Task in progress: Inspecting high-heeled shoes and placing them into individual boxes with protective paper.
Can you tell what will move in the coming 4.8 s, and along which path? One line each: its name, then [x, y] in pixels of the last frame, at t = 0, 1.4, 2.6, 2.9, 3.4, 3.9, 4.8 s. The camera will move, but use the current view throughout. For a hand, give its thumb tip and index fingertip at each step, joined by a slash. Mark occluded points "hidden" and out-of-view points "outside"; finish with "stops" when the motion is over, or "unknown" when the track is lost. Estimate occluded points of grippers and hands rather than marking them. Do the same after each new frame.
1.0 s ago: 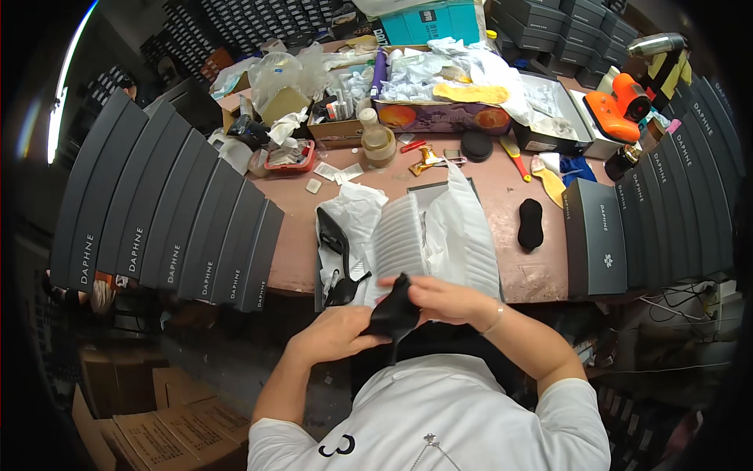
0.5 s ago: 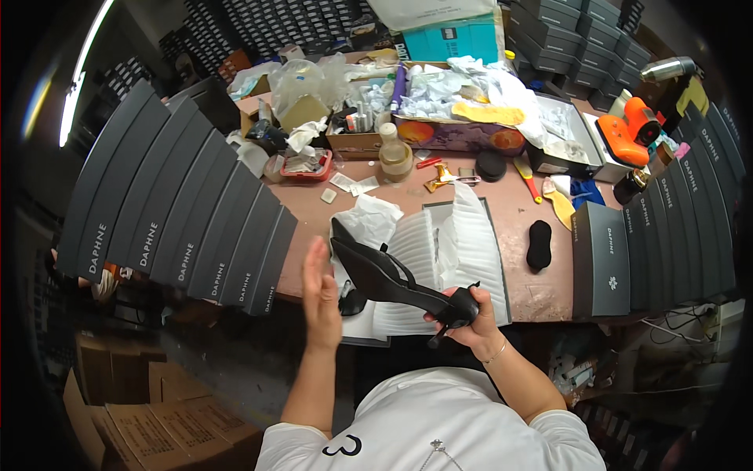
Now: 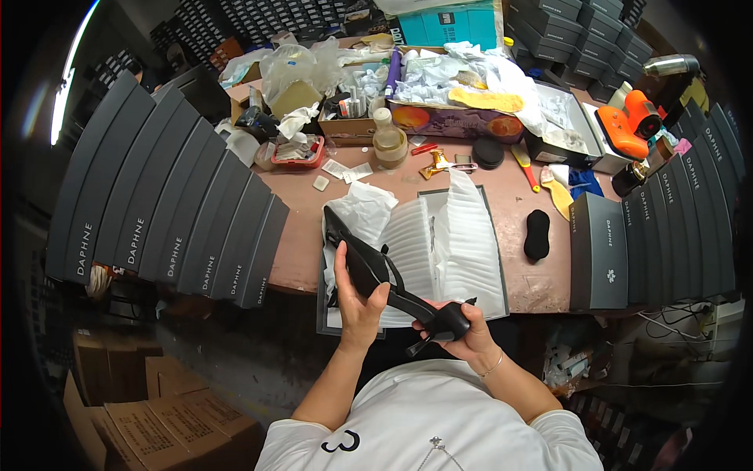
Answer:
black high-heeled shoe: [391, 290] [537, 244] [503, 273] [476, 290] [440, 230] [301, 245] [494, 235]
white shoe dust bag: [442, 245] [493, 163] [450, 212] [459, 224] [459, 256] [301, 234] [479, 245]
left hand: [389, 288]/[347, 244] [454, 108]/[464, 110] [371, 244]/[374, 228] [419, 258]/[415, 241] [479, 370]/[490, 350] [294, 262]/[292, 251] [450, 226]/[459, 204]
right hand: [466, 305]/[422, 306] [572, 277]/[554, 261] [534, 276]/[508, 264] [505, 291]/[481, 275] [457, 272]/[444, 244] [422, 306]/[390, 306] [487, 285]/[479, 268]

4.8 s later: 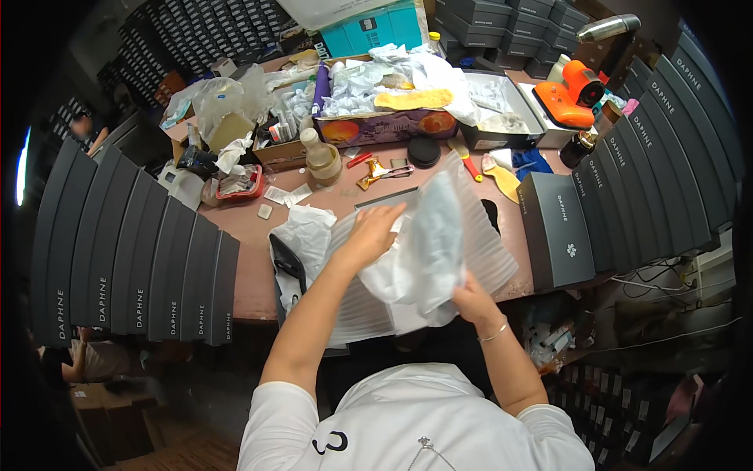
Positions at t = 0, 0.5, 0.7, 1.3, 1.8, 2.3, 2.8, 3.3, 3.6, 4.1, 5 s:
black high-heeled shoe: [438, 235] [388, 274] hidden hidden hidden hidden hidden hidden hidden hidden hidden
black high-heeled shoe: [291, 266] [291, 266] [291, 266] [298, 275] [302, 296] [309, 290] [362, 271] [419, 258] [364, 315] [383, 287] [343, 264]
white shoe dust bag: [426, 247] [388, 274] hidden hidden hidden hidden hidden hidden hidden hidden hidden
white shoe dust bag: [306, 238] [306, 238] [306, 238] [306, 238] [306, 238] [306, 238] [306, 238] [313, 252] [295, 248] [351, 258] [377, 276]
white ribbed protective sheet: [418, 268] [399, 270] [414, 264] [405, 261] [419, 256] stops
left hand: [395, 232]/[400, 209] [370, 323]/[374, 314] [401, 306]/[405, 292] [315, 285]/[300, 281] [310, 289]/[318, 281] [314, 312]/[319, 284] [334, 265]/[323, 242] [284, 233]/[272, 239] [267, 247]/[266, 231] [306, 285]/[309, 253] [378, 353]/[359, 314]
right hand: [439, 286]/[429, 270] [399, 314]/[405, 298] [423, 284]/[422, 264] [394, 299]/[404, 275] [355, 332]/[352, 291] [373, 341]/[381, 325] [416, 336]/[401, 312] [453, 314]/[431, 289] [481, 327]/[418, 320] [449, 272]/[416, 275] [384, 313]/[362, 280]

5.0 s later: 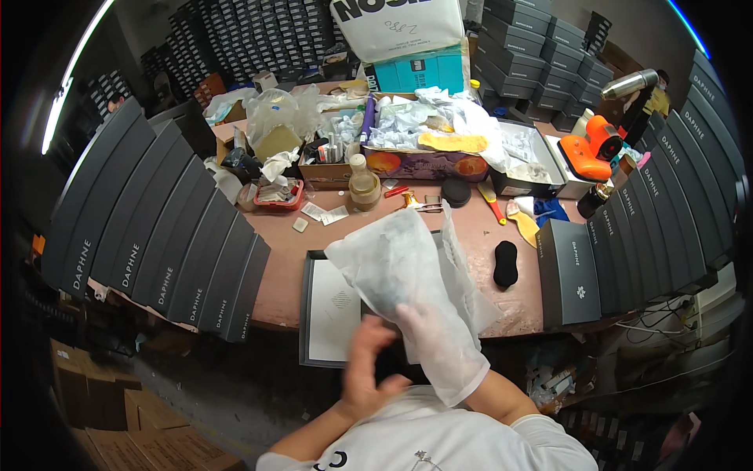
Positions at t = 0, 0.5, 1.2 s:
black high-heeled shoe: [394, 271] [412, 273] [423, 280]
left hand: [400, 364]/[390, 324] [363, 306]/[362, 265] [393, 264]/[379, 239]
right hand: [413, 326]/[394, 296] [438, 348]/[429, 315] [428, 342]/[445, 298]

